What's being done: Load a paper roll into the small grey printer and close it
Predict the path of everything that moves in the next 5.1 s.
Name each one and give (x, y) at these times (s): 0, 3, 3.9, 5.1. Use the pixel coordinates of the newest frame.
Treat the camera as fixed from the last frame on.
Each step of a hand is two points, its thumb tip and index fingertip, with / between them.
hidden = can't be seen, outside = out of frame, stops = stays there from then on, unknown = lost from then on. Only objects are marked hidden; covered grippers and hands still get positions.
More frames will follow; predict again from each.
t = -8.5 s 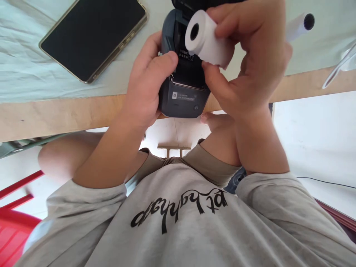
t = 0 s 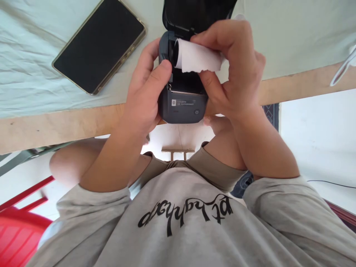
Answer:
small grey printer: (184, 78) (193, 77) (189, 79) (189, 76)
left hand: (165, 57)/(174, 40) (192, 93)/(184, 49) (186, 82)/(182, 47) (182, 98)/(177, 48)

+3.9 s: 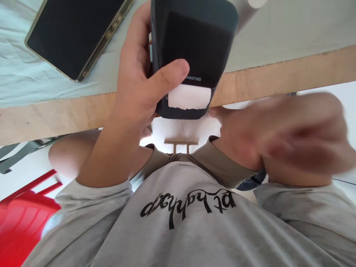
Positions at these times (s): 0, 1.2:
left hand: (185, 62)/(180, 7) (180, 84)/(174, 13)
right hand: (244, 128)/(231, 134) (219, 111)/(214, 113)

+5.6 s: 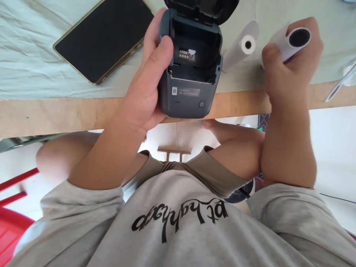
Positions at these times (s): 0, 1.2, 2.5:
thick white paper roll: (243, 48) (238, 63) (215, 42)
left hand: (158, 37)/(179, 1) (157, 40)/(189, 7) (118, 16)/outside

